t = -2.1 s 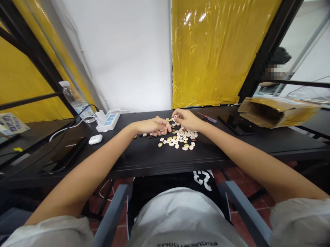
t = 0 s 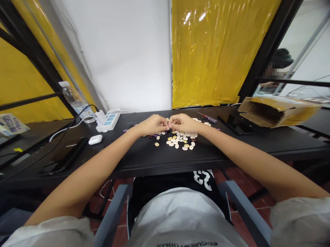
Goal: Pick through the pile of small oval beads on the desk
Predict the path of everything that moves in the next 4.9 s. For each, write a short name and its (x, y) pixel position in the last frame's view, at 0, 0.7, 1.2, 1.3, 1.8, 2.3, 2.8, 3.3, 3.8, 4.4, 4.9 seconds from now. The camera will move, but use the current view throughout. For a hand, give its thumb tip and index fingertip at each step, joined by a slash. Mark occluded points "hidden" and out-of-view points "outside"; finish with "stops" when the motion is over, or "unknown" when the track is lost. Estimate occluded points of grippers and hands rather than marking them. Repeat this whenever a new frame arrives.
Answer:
left hand: (170, 129)/(167, 131) (169, 123)/(167, 127) (169, 123)/(166, 126) (169, 122)/(166, 126) (167, 123)/(166, 125) (167, 123)/(166, 125) (168, 122)/(167, 125) (169, 123)/(168, 126) (169, 120)/(167, 124) (141, 124)/(137, 124) (156, 124)/(162, 122)
right hand: (171, 128)/(169, 128) (169, 122)/(171, 121) (168, 122)/(170, 121) (169, 122)/(169, 120) (170, 122)/(170, 120) (169, 121)/(170, 123) (169, 122)/(172, 124) (170, 124)/(173, 126) (169, 119)/(173, 124) (170, 122)/(174, 125) (182, 141)/(181, 139)

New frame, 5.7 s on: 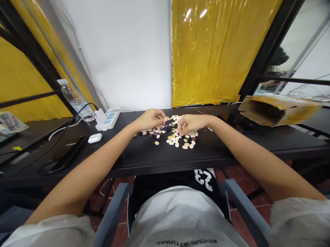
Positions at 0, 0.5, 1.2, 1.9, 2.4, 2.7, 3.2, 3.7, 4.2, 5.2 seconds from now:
small pale oval bead: (165, 119) (169, 120) (169, 121) (169, 120) (169, 120) (169, 120) (170, 121) (170, 120) (170, 120) (171, 126)
left hand: (166, 122)/(166, 121) (168, 122)/(169, 122) (167, 123)/(169, 123) (169, 122)/(168, 122) (171, 120)/(168, 121) (171, 122)/(169, 123) (171, 122)/(169, 125) (171, 122)/(169, 125) (171, 122)/(168, 125) (169, 128)/(167, 130)
right hand: (182, 135)/(182, 135) (172, 123)/(175, 123) (172, 124)/(171, 121) (171, 121)/(173, 121) (170, 120)/(173, 121) (171, 119)/(173, 121) (170, 119)/(173, 121) (169, 120)/(173, 121) (171, 123)/(171, 122) (173, 128)/(173, 129)

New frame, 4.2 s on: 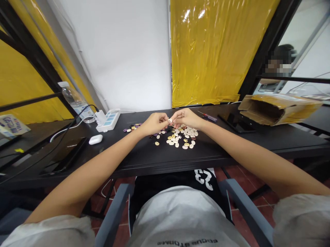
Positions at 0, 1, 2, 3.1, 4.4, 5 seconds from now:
left hand: (171, 123)/(168, 126) (169, 129)/(167, 130) (168, 122)/(167, 126) (169, 122)/(167, 126) (164, 115)/(165, 119) (156, 116)/(151, 120)
right hand: (171, 124)/(171, 123) (173, 129)/(174, 129) (168, 125)/(170, 124) (168, 122)/(167, 122) (170, 121)/(168, 117) (175, 135)/(180, 133)

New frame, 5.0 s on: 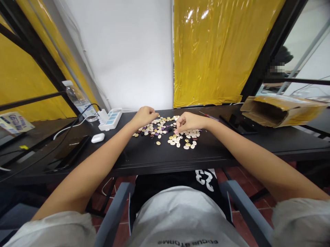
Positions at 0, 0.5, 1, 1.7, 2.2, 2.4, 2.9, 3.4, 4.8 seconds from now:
small pale pink oval bead: hidden hidden hidden hidden hidden hidden hidden (175, 133) (173, 119)
left hand: (158, 115)/(152, 119) (153, 118)/(148, 121) (153, 119)/(150, 123) (171, 120)/(171, 126) (173, 122)/(172, 123) (172, 122)/(172, 122) (167, 117)/(167, 116) (168, 118)/(168, 118) (172, 121)/(172, 122)
right hand: (176, 135)/(181, 133) (180, 138)/(180, 136) (182, 138)/(181, 137) (175, 126)/(175, 125) (173, 125)/(174, 123) (174, 124)/(174, 123) (179, 134)/(178, 133) (176, 136)/(174, 134) (173, 125)/(174, 124)

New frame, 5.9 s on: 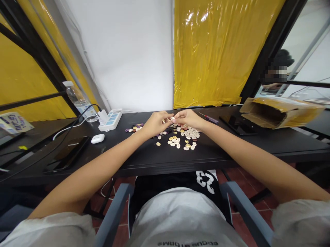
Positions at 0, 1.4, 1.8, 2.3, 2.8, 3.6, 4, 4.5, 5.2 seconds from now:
left hand: (173, 122)/(176, 117) (172, 125)/(174, 124) (172, 121)/(174, 120) (155, 120)/(161, 120) (146, 125)/(149, 125) (153, 125)/(156, 124) (155, 126)/(157, 125) (154, 126)/(156, 127) (154, 125)/(160, 125)

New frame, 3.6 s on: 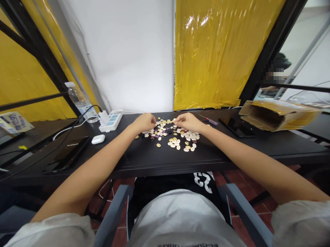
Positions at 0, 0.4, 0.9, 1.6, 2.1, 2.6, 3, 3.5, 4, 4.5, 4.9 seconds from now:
left hand: (153, 126)/(156, 125) (155, 127)/(157, 126) (155, 127)/(157, 128) (155, 126)/(160, 127) (151, 120)/(158, 120) (153, 122)/(159, 124) (155, 123)/(157, 124) (155, 126)/(159, 125) (158, 124)/(157, 125) (159, 124)/(156, 125) (156, 120)/(156, 124)

